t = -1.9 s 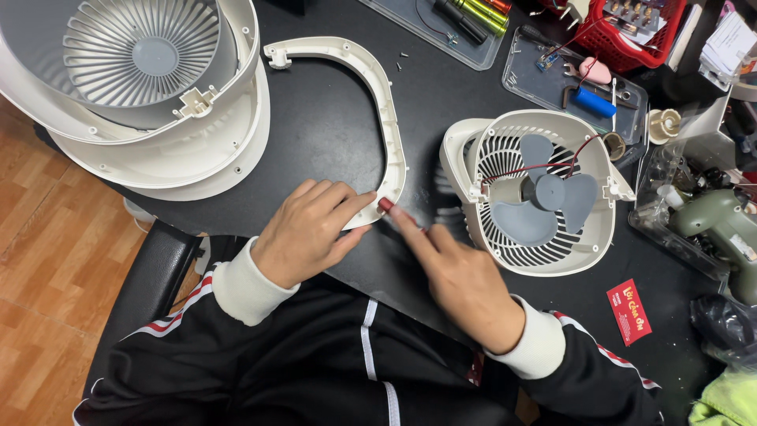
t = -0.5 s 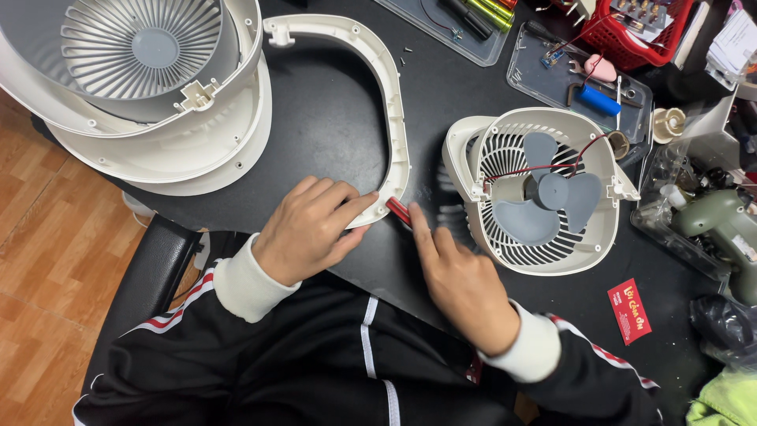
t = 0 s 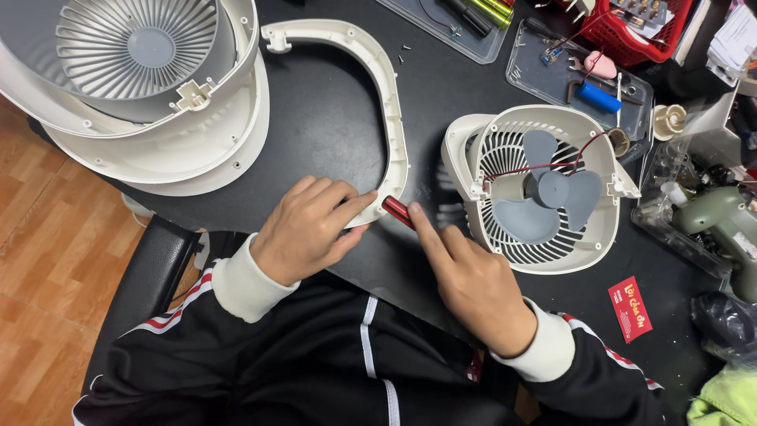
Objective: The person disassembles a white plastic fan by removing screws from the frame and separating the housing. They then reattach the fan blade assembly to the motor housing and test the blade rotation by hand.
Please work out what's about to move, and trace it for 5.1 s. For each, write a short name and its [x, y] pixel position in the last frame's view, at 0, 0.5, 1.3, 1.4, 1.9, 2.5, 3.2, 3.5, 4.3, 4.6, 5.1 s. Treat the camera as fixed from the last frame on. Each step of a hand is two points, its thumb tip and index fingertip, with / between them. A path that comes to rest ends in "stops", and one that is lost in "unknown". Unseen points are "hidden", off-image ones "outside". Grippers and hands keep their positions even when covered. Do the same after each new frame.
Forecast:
red-handled screwdriver: [397, 211] [471, 238] [438, 241] [436, 246] [439, 231] [437, 237] [439, 240] [441, 244] [426, 380] [370, 274] [377, 268]
white U-shaped bracket half with pegs: [390, 97] [426, 126] [426, 128] [425, 126] [418, 123] [419, 125] [419, 125] [420, 124] [412, 105] [394, 90] [378, 101]
left hand: [366, 221]/[376, 197] [374, 244]/[384, 221] [373, 244]/[384, 223] [373, 243]/[384, 222] [373, 240]/[382, 217] [372, 240]/[381, 217] [377, 244]/[380, 214] [379, 241]/[378, 216] [383, 229]/[378, 203] [371, 217]/[371, 187] [370, 212]/[367, 185]
right hand: [452, 243]/[415, 208] [436, 242]/[476, 206] [411, 237]/[421, 226] [408, 239]/[416, 233] [412, 229]/[428, 218] [409, 231]/[426, 222] [410, 235]/[427, 227] [410, 236]/[429, 229] [406, 338]/[409, 342] [383, 253]/[372, 239] [392, 241]/[381, 228]

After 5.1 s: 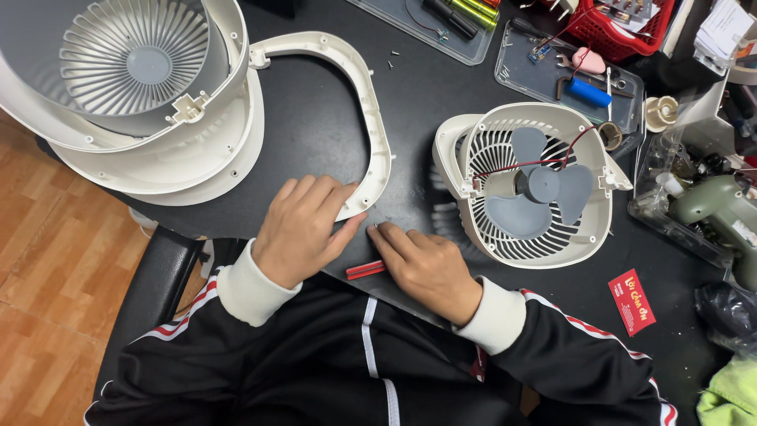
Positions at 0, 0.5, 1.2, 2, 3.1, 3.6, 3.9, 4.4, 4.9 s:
red-handled screwdriver: [371, 269] [389, 283] [412, 297] [411, 298] [563, 167] [549, 67] stops
white U-shaped bracket half with pegs: [369, 106] [399, 155] stops
left hand: [363, 214]/[359, 188] [365, 196]/[364, 170] [394, 66]/[396, 73] [396, 83]/[404, 95] [393, 83]/[402, 96] [399, 88]/[404, 91] [407, 88]/[403, 87] [426, 73]/[425, 76] [457, 74]/[467, 80]
right hand: [385, 242]/[375, 229] [401, 262]/[393, 250] [427, 264]/[412, 259] [423, 267]/[409, 262] [569, 180]/[554, 179] [556, 87]/[548, 71] [540, 87]/[544, 74] [531, 89]/[537, 73] [514, 84]/[518, 72]

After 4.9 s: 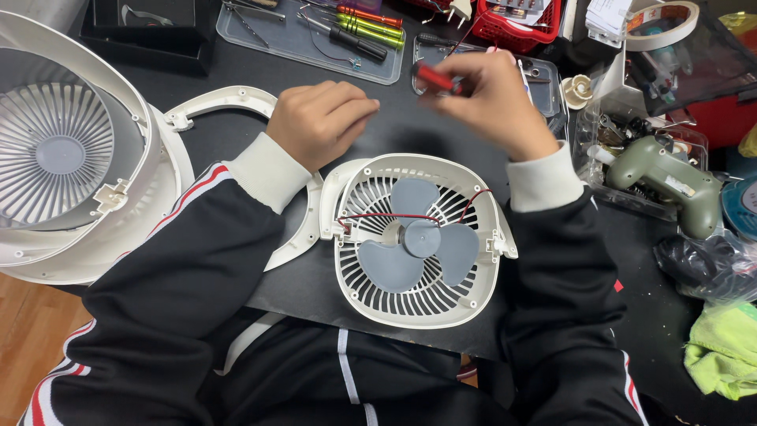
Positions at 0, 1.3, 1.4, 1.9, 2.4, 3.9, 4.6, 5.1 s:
red-handled screwdriver: [441, 80] [457, 87] [456, 87] [457, 68] [405, 114] [464, 79] [519, 41] [413, 193]
left hand: [362, 102]/[372, 106] [371, 111]/[385, 106] [371, 112]/[385, 106] [373, 115]/[389, 109] [384, 127]/[381, 107] [376, 126]/[381, 130] [381, 138]/[379, 143] [381, 142]/[371, 149]
right hand: [420, 100]/[420, 89] [469, 99]/[464, 86] [469, 99]/[465, 87] [445, 80]/[445, 83] [383, 124]/[388, 126] [463, 94]/[475, 91] [500, 57]/[497, 58] [408, 239]/[438, 197]

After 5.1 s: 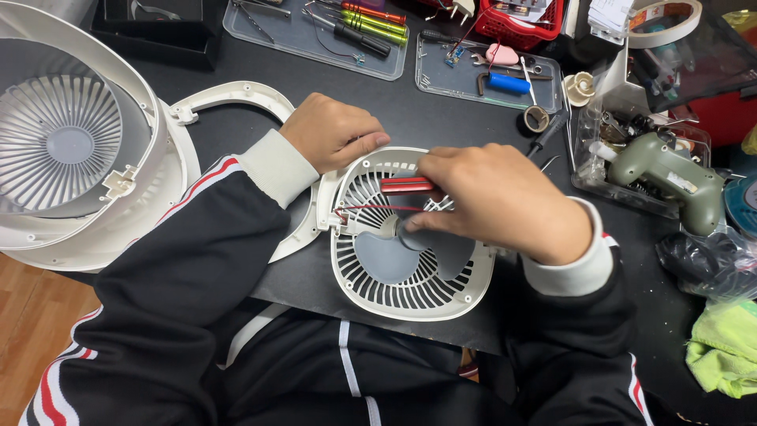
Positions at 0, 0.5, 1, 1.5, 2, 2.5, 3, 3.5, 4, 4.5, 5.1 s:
red-handled screwdriver: [414, 186] [502, 172] [549, 177] [543, 162] [511, 167] [523, 210] [507, 149] [493, 115] [487, 110] [513, 92] [519, 115]
white U-shaped bracket half: [328, 189] [328, 189] [328, 189] [371, 140] [431, 59] outside outside [401, 66] [403, 78] [427, 33] outside
white fan grille housing with gray blades and wire: [414, 234] [415, 233] [428, 229] [434, 220] [427, 219] [426, 220] [428, 220] [428, 221] [429, 221] [429, 224] [429, 227]
left hand: [383, 135]/[373, 143] [382, 132]/[372, 142] [381, 133]/[352, 149] [375, 132]/[400, 94] [354, 91]/[369, 68] [297, 58]/[315, 34] [306, 64]/[330, 49] [339, 96]/[358, 90] [333, 110]/[373, 71] [328, 72]/[362, 39] [256, 33]/outside
right hand: [409, 231]/[439, 190] [486, 156]/[520, 174] [478, 140]/[551, 153] [472, 121]/[539, 145] [458, 135]/[521, 152] [476, 163]/[527, 187] [517, 139]/[542, 148] [487, 137]/[530, 133] [488, 144]/[517, 131] [500, 129]/[525, 121] [492, 122]/[517, 125]

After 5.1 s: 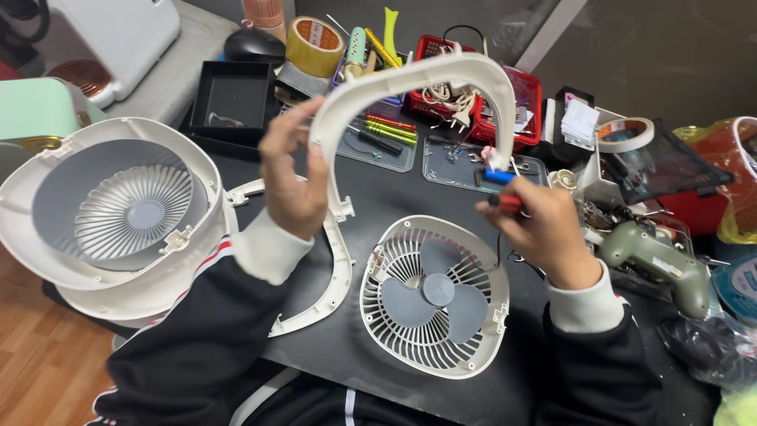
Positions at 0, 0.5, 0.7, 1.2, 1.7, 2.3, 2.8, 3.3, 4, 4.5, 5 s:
red-handled screwdriver: [507, 202] [507, 227] [509, 229] [528, 252] [528, 256] [524, 256] [522, 257] [522, 256] [522, 255] [521, 256] [515, 239]
white U-shaped bracket half with pegs: [337, 243] [337, 243] [337, 243] [337, 243] [337, 243] [352, 197] [212, 143] [137, 120] [144, 125] [166, 153] [166, 153]
white U-shaped bracket half: [408, 75] [50, 66] [62, 123] [112, 129] [106, 140] stops
white fan grille housing with gray blades and wire: [435, 295] [438, 293] [438, 293] [438, 293] [438, 293] [438, 293] [438, 293] [438, 293] [438, 293] [438, 293] [416, 209]
left hand: [313, 144]/[298, 106] outside outside [12, 241]/[36, 197] [342, 311]/[329, 278] [295, 317]/[341, 285] [138, 273]/[193, 243] [138, 260]/[172, 223] [192, 252]/[159, 218] [398, 272]/[389, 213] [369, 188]/[383, 145]
right hand: [486, 207]/[506, 210] [484, 227]/[507, 235] [492, 229]/[512, 241] [516, 247]/[516, 249] [515, 250]/[511, 246] [512, 252]/[507, 248] [508, 252]/[506, 247] [509, 253]/[505, 247] [507, 252]/[505, 247] [501, 252]/[500, 248] [500, 239]/[515, 228]

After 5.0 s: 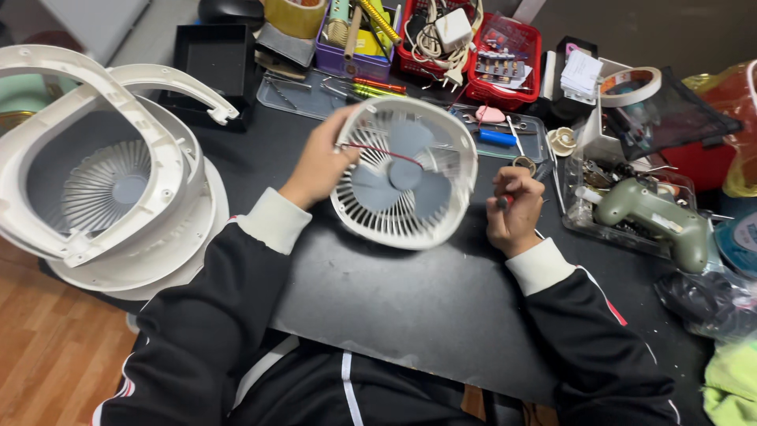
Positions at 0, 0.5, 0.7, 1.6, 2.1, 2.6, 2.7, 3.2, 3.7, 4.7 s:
red-handled screwdriver: [505, 200] [439, 212] [438, 211] [413, 204] [413, 204] [413, 204] [413, 204] [413, 204] [413, 204] hidden
white fan grille housing with gray blades and wire: [405, 174] [391, 140] [393, 142] [401, 146] [404, 146] [394, 143] [395, 143] [395, 142] [398, 144] [400, 151]
left hand: [356, 154]/[368, 108] [335, 139]/[325, 90] [341, 134]/[328, 90] [345, 148]/[336, 96] [351, 142]/[340, 96] [323, 127]/[331, 95] [323, 128]/[331, 96] [323, 126]/[331, 94] [325, 128]/[333, 96] [327, 131]/[338, 100]
right hand: [491, 201]/[508, 189] [451, 214]/[444, 203] [465, 210]/[448, 196] [477, 97]/[486, 102] [414, 407]/[381, 401] [404, 204]/[433, 179] [399, 200]/[430, 178] [409, 213]/[427, 188] [409, 193]/[426, 174] [400, 201]/[421, 182]

